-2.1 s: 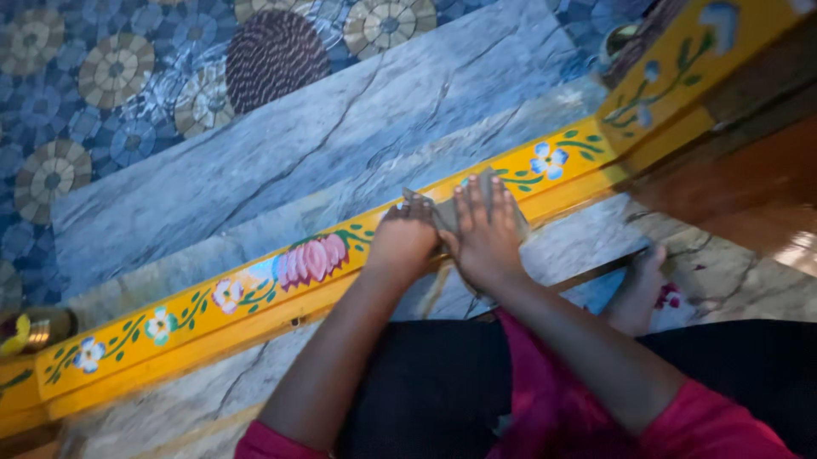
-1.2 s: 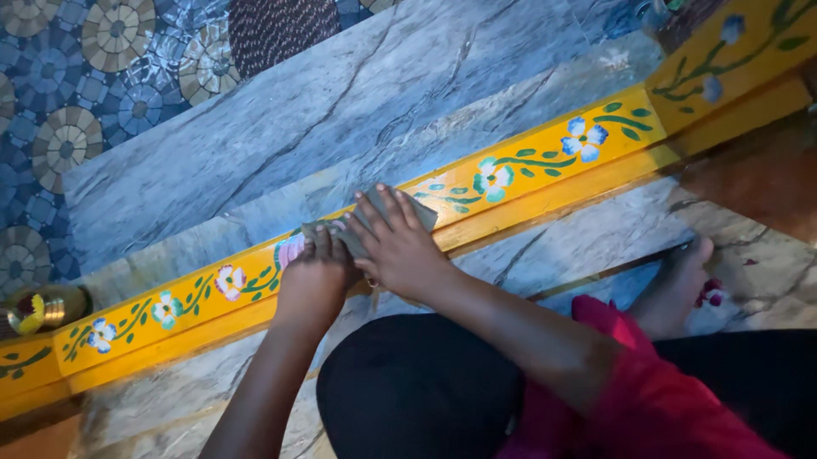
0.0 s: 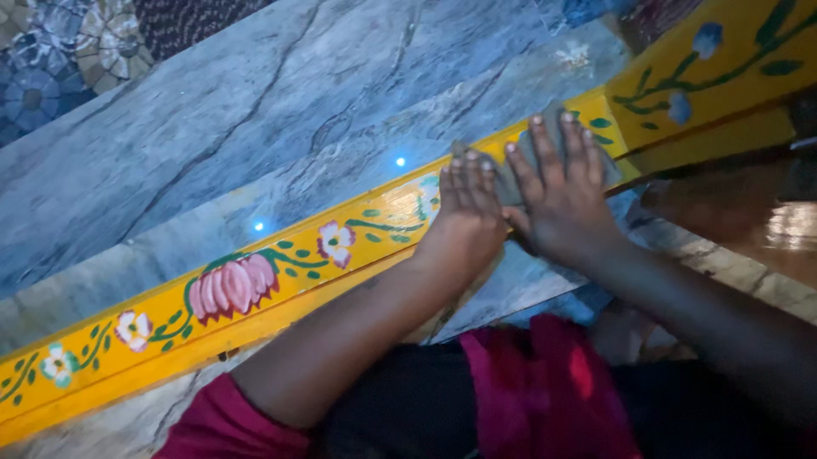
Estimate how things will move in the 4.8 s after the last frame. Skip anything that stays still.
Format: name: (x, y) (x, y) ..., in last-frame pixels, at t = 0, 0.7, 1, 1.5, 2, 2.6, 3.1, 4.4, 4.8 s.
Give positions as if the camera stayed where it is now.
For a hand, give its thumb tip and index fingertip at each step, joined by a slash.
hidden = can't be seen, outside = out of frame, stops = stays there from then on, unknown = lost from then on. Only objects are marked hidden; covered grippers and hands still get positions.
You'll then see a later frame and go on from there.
grey-green cleaning cloth: (526, 172) (364, 242) (340, 264) (437, 227) (453, 216) (461, 206) (481, 196) (436, 223) (462, 208)
left hand: (493, 210)/(483, 162) (345, 286)/(314, 241) (331, 305)/(294, 264) (431, 258)/(415, 237) (451, 267)/(412, 218) (432, 248)/(418, 214) (469, 270)/(438, 215) (439, 259)/(394, 223) (442, 266)/(429, 230)
right hand: (505, 215)/(511, 146) (346, 287)/(337, 227) (345, 309)/(327, 253) (449, 265)/(436, 197) (480, 218)/(486, 158) (440, 228)/(461, 166) (459, 216)/(500, 137) (441, 251)/(456, 194) (452, 233)/(479, 177)

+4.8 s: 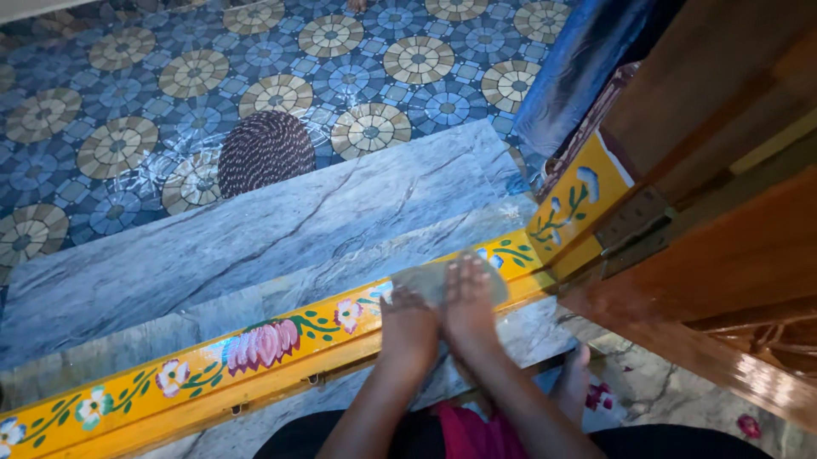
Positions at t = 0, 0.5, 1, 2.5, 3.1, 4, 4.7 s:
grey-green cleaning cloth: (442, 283) (479, 275) (448, 286) (463, 283) (456, 283) (471, 283) (441, 295)
left hand: (424, 323)/(417, 297) (445, 338)/(413, 284) (441, 337)/(425, 286) (445, 322)/(435, 311) (455, 329)/(432, 322) (474, 342)/(448, 298) (425, 327)/(424, 332)
right hand: (433, 302)/(454, 262) (453, 287)/(494, 251) (443, 299)/(485, 254) (460, 295)/(476, 267) (457, 291)/(478, 265) (474, 277)/(495, 255) (438, 303)/(446, 278)

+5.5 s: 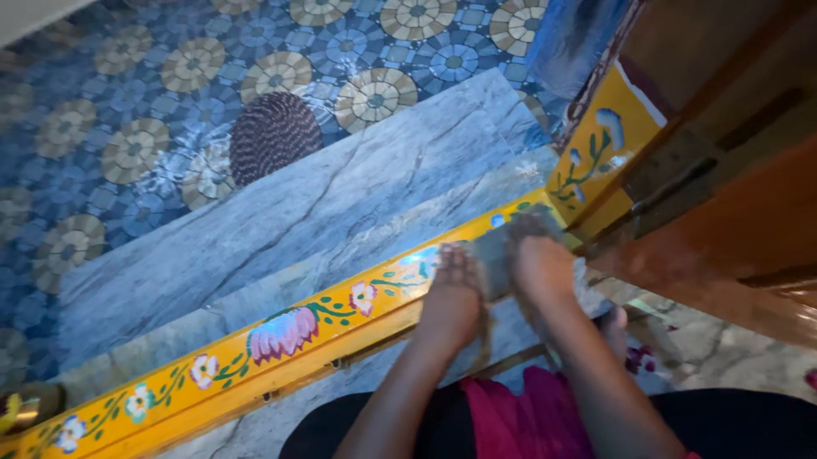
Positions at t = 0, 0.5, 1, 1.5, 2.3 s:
grey-green cleaning cloth: (500, 255) (457, 251) (461, 253) (451, 281) hidden
left hand: (474, 297)/(466, 251) (467, 306)/(421, 258) (448, 291)/(422, 253) (443, 283)/(434, 276) unknown
right hand: (510, 249)/(516, 245) (441, 261)/(460, 219) (444, 265)/(451, 233) (455, 277)/(456, 267) unknown

